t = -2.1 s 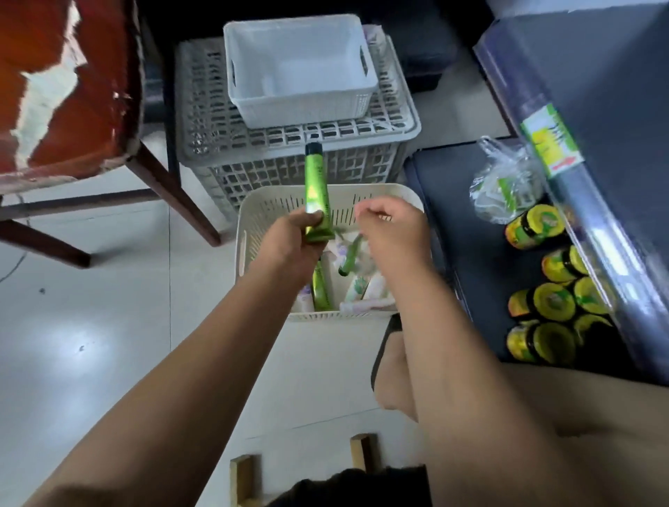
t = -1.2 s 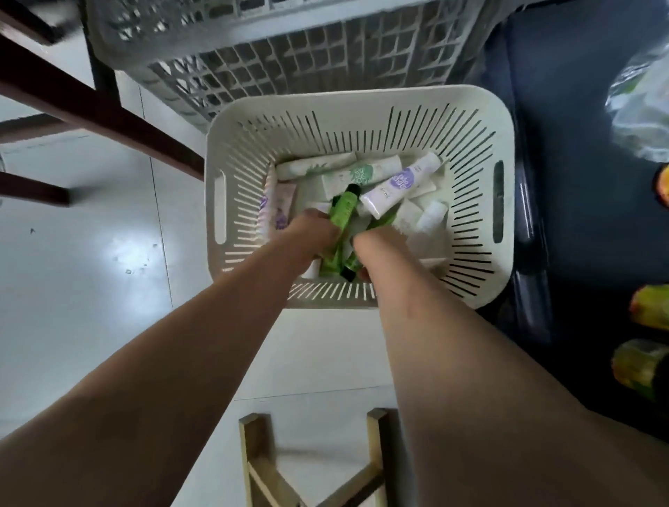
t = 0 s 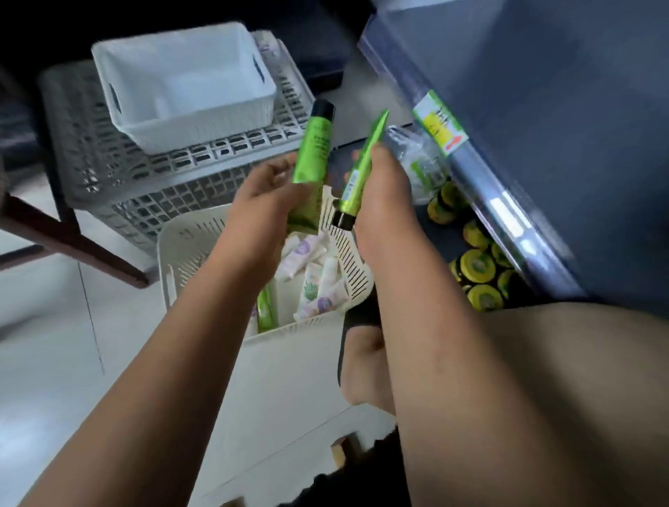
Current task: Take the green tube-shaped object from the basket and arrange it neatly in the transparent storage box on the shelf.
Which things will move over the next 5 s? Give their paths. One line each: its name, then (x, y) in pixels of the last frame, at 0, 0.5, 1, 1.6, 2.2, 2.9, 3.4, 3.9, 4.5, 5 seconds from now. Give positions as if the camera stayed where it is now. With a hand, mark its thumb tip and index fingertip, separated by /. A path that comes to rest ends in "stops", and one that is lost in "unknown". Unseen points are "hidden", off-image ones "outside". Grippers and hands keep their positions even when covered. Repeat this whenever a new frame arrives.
green tube with black cap: (311, 162) (629, 119) hidden hidden hidden hidden hidden hidden outside outside
green tube with black cap: (360, 172) outside hidden hidden hidden hidden hidden hidden outside outside
left hand: (310, 193)/(308, 169) (500, 156)/(520, 78) outside unknown
right hand: (365, 139)/(346, 162) outside/(656, 105) outside unknown

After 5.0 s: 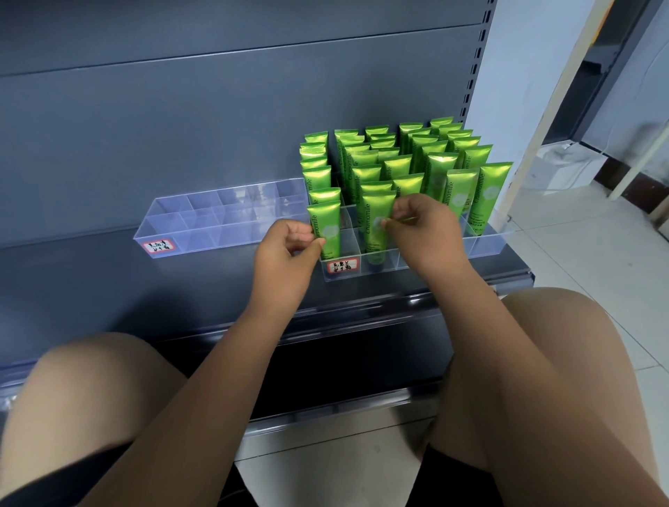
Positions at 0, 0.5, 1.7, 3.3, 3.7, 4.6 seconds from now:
left hand: (321, 240)/(310, 235) (227, 265)/(193, 243) outside unknown
right hand: (381, 220)/(391, 216) (302, 265)/(313, 236) outside outside outside outside

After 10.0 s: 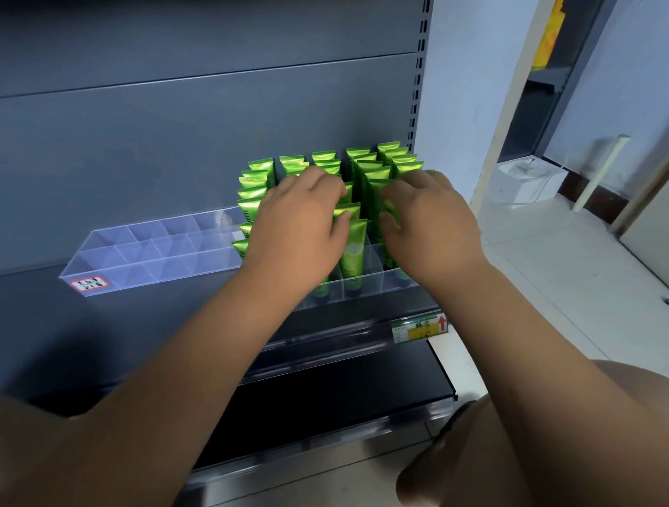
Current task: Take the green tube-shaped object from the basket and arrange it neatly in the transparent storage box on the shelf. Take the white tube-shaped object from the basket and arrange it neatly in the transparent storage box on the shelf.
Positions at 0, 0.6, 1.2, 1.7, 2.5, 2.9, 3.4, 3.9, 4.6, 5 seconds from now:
left hand: (340, 214)/(334, 200) (120, 301)/(75, 266) outside outside outside outside outside outside outside outside
right hand: (393, 215)/(391, 206) (160, 262)/(181, 208) outside outside outside outside outside outside outside outside

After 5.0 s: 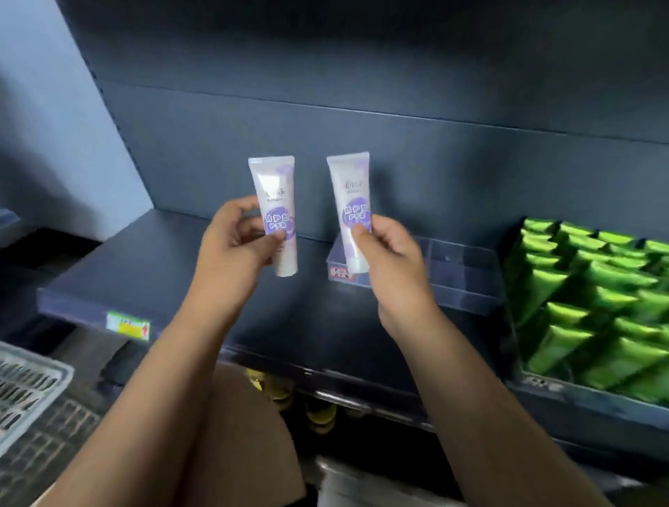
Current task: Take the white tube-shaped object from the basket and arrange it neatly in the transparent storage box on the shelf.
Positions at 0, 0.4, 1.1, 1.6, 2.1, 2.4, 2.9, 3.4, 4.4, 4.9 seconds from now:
white tube with purple label: (276, 214) (388, 206) (362, 215) (355, 214) (351, 214) (351, 215) (348, 209) stops
white tube with purple label: (353, 211) (445, 214) (399, 212) (381, 219) (380, 219) (381, 219) (376, 215) stops
left hand: (281, 235)/(273, 209) (380, 223)/(382, 200) (358, 231)/(355, 215) (350, 231)/(348, 216) (348, 229)/(345, 218) (348, 229)/(345, 220) (351, 220)/(332, 211) (289, 227)/(249, 208) outside outside
right hand: (357, 228)/(356, 217) (438, 233)/(444, 216) (393, 225)/(405, 219) (376, 232)/(387, 225) (373, 230)/(386, 226) (373, 233)/(386, 230) (380, 233)/(390, 231) (306, 234)/(326, 213) (114, 506)/(124, 506) outside

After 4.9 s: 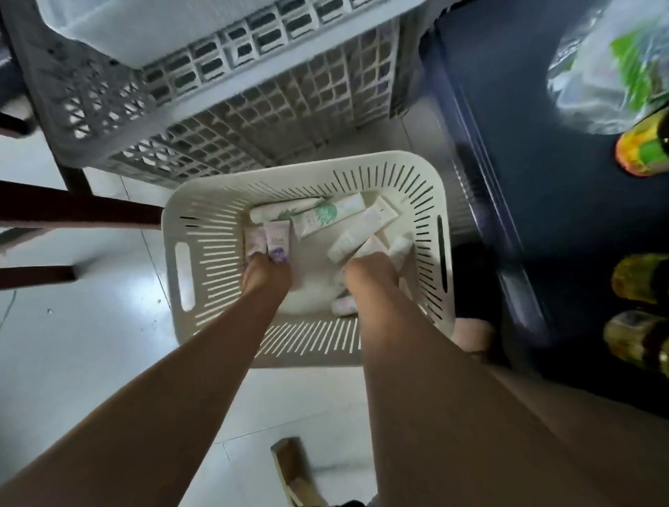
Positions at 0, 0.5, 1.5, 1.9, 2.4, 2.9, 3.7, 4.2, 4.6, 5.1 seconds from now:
white tube with purple label: (278, 244) (296, 248) hidden hidden hidden hidden hidden hidden hidden hidden
white tube with green label: (366, 252) (327, 231) hidden hidden hidden hidden hidden hidden hidden hidden
left hand: (285, 257)/(276, 267) (316, 264)/(302, 260) unknown
right hand: (337, 266)/(343, 267) (325, 256)/(333, 258) unknown

